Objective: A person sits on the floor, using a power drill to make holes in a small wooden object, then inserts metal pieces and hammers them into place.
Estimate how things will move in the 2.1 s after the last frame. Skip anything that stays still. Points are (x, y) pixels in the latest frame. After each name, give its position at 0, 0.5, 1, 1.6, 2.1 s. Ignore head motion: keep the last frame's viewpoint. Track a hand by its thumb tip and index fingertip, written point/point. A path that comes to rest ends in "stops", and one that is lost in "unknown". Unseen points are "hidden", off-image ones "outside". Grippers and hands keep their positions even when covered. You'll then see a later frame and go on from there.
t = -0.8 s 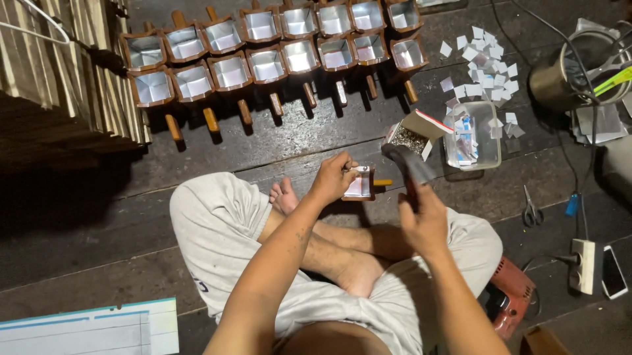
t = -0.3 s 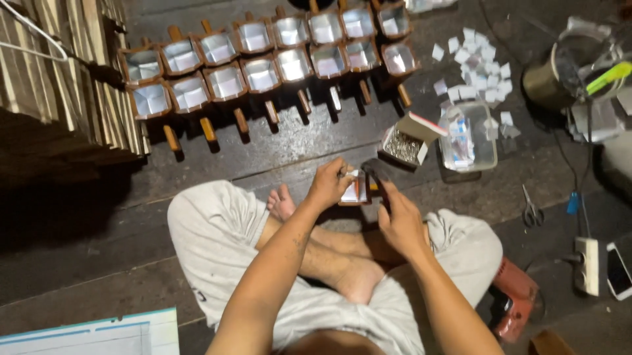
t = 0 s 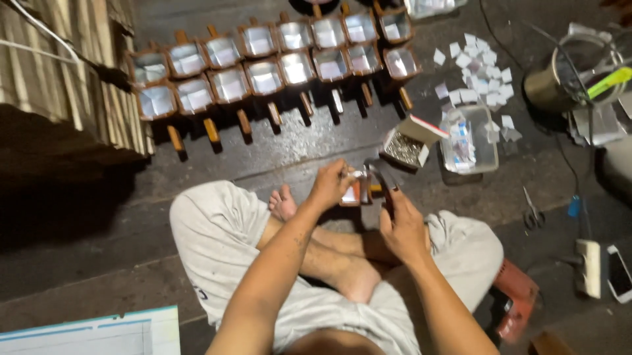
hammer with red and black handle: (382, 181) (378, 181) (390, 182) (392, 201) (392, 201)
left hand: (352, 180)/(343, 178) (352, 178)/(342, 177) (352, 180)/(343, 178) (344, 173)/(343, 166) (346, 167)/(344, 159)
right hand: (385, 211)/(388, 185) (381, 211)/(382, 183) (390, 205)/(394, 183) (407, 192)/(412, 178) (493, 295)/(508, 300)

